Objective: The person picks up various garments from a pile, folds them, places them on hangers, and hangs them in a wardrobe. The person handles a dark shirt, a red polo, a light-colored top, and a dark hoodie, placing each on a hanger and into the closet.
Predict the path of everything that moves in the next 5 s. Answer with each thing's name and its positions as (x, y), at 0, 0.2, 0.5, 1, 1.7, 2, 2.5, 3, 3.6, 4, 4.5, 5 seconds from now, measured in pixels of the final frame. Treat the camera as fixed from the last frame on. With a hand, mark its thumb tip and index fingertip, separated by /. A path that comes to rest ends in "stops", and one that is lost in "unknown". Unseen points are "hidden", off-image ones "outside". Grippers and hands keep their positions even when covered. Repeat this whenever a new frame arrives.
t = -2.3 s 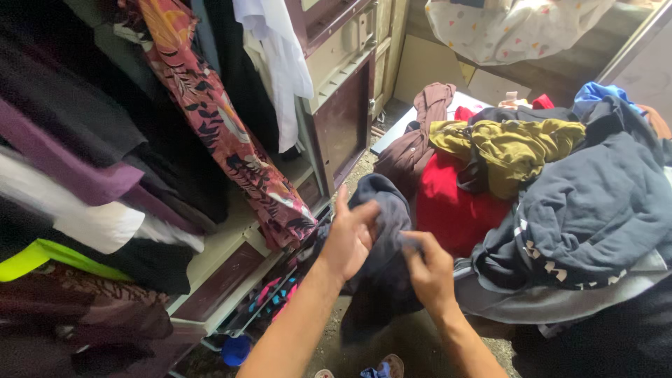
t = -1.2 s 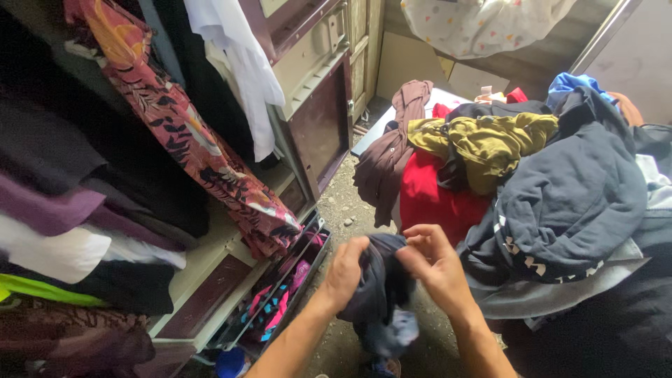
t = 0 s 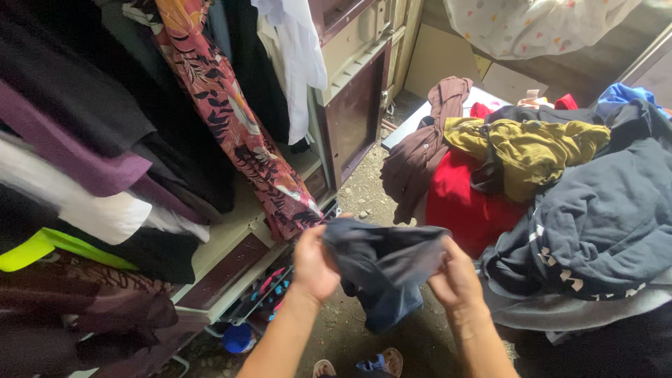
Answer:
dark navy shirt: (384, 268) (396, 263) (409, 268) (394, 267) (390, 266) (395, 278) (371, 257) (418, 268) (455, 280) (461, 279) (409, 281) (396, 258)
left hand: (322, 225)/(349, 216) (343, 250)/(321, 228) (374, 242)/(348, 225) (374, 246)/(388, 251) (373, 257)/(363, 230) (371, 249)/(382, 255) (369, 239)/(371, 215) (398, 274)/(402, 267) (433, 274)/(433, 276) (393, 257)/(388, 266) (386, 208)/(390, 222) (387, 228)/(391, 222)
right hand: (443, 236)/(430, 238) (449, 228)/(432, 226) (444, 228)/(424, 228) (445, 267)/(466, 249) (413, 225)/(395, 215) (446, 222)/(448, 204) (408, 247)/(396, 233) (440, 222)/(416, 218) (514, 251)/(489, 238) (548, 249)/(540, 234) (449, 267)/(465, 270) (452, 248)/(400, 237)

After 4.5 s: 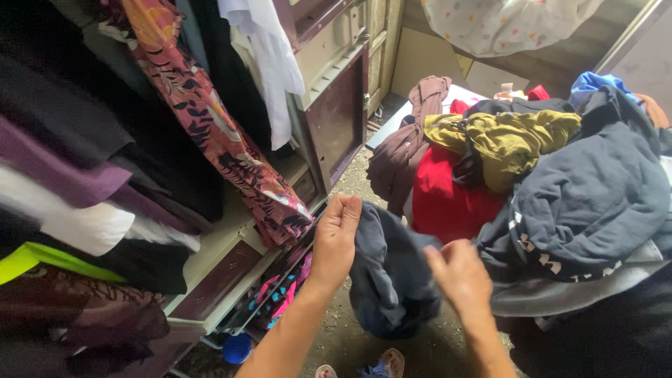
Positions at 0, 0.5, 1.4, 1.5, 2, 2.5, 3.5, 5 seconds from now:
dark navy shirt: (391, 271) (373, 249) (387, 274) (385, 270) (352, 243) (331, 249) (377, 328) outside
left hand: (356, 201)/(362, 214) (359, 220)/(363, 214) (372, 243)/(388, 243) (361, 235)/(381, 230) (238, 222)/(231, 221) (363, 284)/(364, 272) (403, 335)/(414, 310) (435, 338)/(449, 335)
right hand: (430, 254)/(447, 255) (426, 233)/(378, 229) (397, 251)/(383, 246) (402, 250)/(386, 239) (457, 221)/(464, 191) (373, 286)/(333, 222) (397, 317)/(393, 300) outside

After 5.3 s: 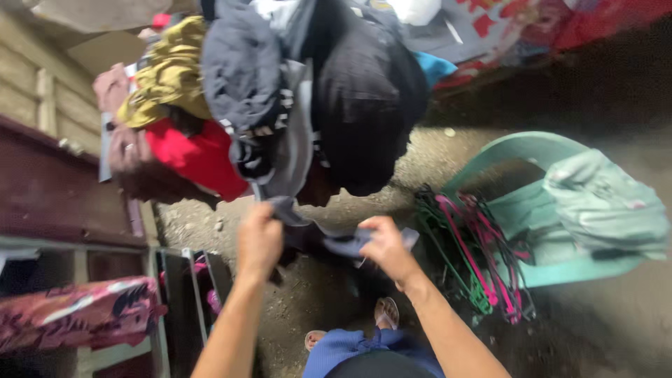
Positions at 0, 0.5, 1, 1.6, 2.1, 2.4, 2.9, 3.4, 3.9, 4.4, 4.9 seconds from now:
dark navy shirt: (326, 247) (416, 249) (447, 241) (394, 206) (249, 223) (243, 281) (163, 337) outside outside outside outside
black plastic hanger: hidden hidden (502, 268) (474, 231) (337, 188) (264, 207) (103, 310) outside outside outside outside
left hand: (272, 223)/(279, 208) (394, 210)/(402, 205) (453, 214)/(458, 213) (365, 195)/(374, 182) (337, 204)/(321, 181) (266, 213)/(231, 224) (46, 345)/(29, 362) outside outside outside outside
right hand: (365, 251)/(364, 228) (456, 259)/(455, 262) (492, 299)/(523, 280) (498, 277)/(524, 244) (374, 211)/(379, 176) (321, 195)/(354, 152) (225, 231)/(217, 237) outside outside outside outside

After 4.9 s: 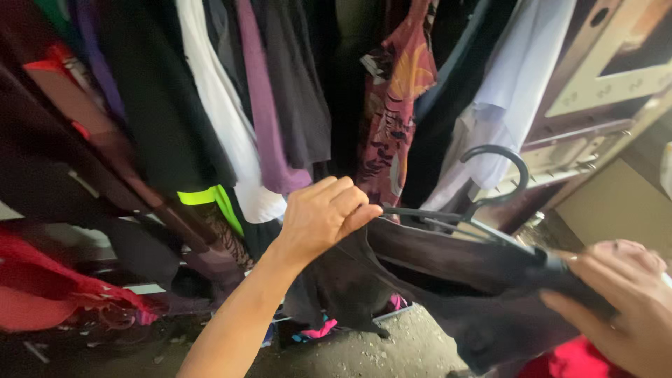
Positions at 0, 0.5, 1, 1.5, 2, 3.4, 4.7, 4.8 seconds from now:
dark navy shirt: (441, 289) (447, 183) (336, 88) outside hidden hidden hidden hidden
black plastic hanger: (467, 218) outside outside outside hidden hidden hidden hidden
left hand: (380, 212)/(355, 208) (327, 102)/(293, 65) (323, 94)/(303, 34) (316, 143)/(303, 101) (446, 301)/(470, 277) outside outside (670, 355)/(655, 340)
right hand: (550, 302)/(562, 259) (515, 96)/(529, 52) outside (292, 31)/outside (452, 300)/(461, 293) outside outside outside

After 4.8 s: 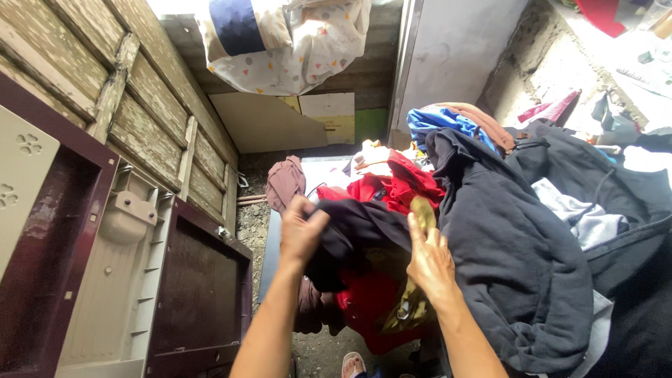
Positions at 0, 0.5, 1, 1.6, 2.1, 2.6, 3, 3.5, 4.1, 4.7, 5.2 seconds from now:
olive-yellow garment: (412, 283) (421, 238) (473, 227) (357, 244) (302, 247) (314, 248) stops
black garment: (352, 236) (322, 231) (267, 264) (267, 264) (267, 264) (267, 264) (267, 264) (267, 264) (267, 264) hidden hidden
red polo shirt: (383, 194) (383, 194) (383, 194) (383, 194) (383, 194) (406, 240) (414, 260) (457, 317) (437, 371) outside outside
left hand: (326, 212)/(315, 213) (347, 242)/(325, 211) (383, 251)/(379, 228) (316, 237)/(307, 217) (329, 269)/(325, 218) (334, 266)/(333, 217) (442, 280)/(425, 229) (451, 272)/(449, 263) outside/(384, 359) outside outside
right hand: (418, 255)/(413, 210) (477, 220)/(467, 181) (579, 216)/(588, 179) (372, 230)/(380, 210) (371, 230)/(388, 200) (482, 227)/(485, 208) (439, 238)/(441, 215) (478, 274)/(477, 236) (495, 267)/(490, 231) (495, 276)/(486, 251) (501, 367)/(489, 351)

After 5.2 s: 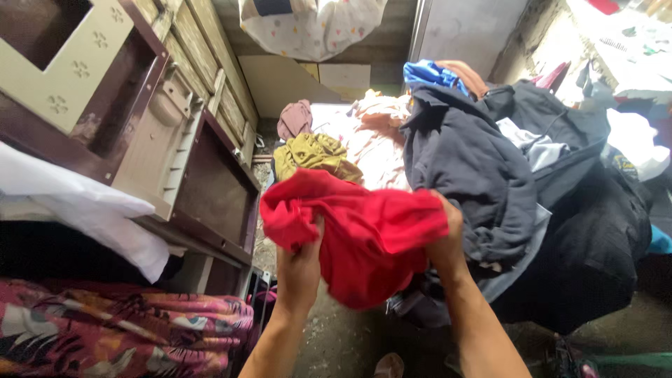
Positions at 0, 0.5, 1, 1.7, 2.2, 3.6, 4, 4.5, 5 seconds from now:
red polo shirt: (357, 233) (330, 326) outside outside outside outside outside outside outside
left hand: (319, 231)/(318, 218) (310, 283)/(286, 258) (324, 339)/(330, 330) (355, 330)/(372, 337) (354, 349)/(353, 307) (351, 339)/(387, 339) (348, 366)/(350, 342) (395, 360)/(401, 339) (357, 329)/(426, 346)
right hand: (420, 209)/(416, 205) (383, 255)/(371, 223) (446, 324)/(436, 264) (468, 343)/(463, 294) outside/(374, 358) (423, 348)/(413, 343) (464, 328)/(432, 315) (466, 358)/(439, 329) (435, 358)/(426, 328)

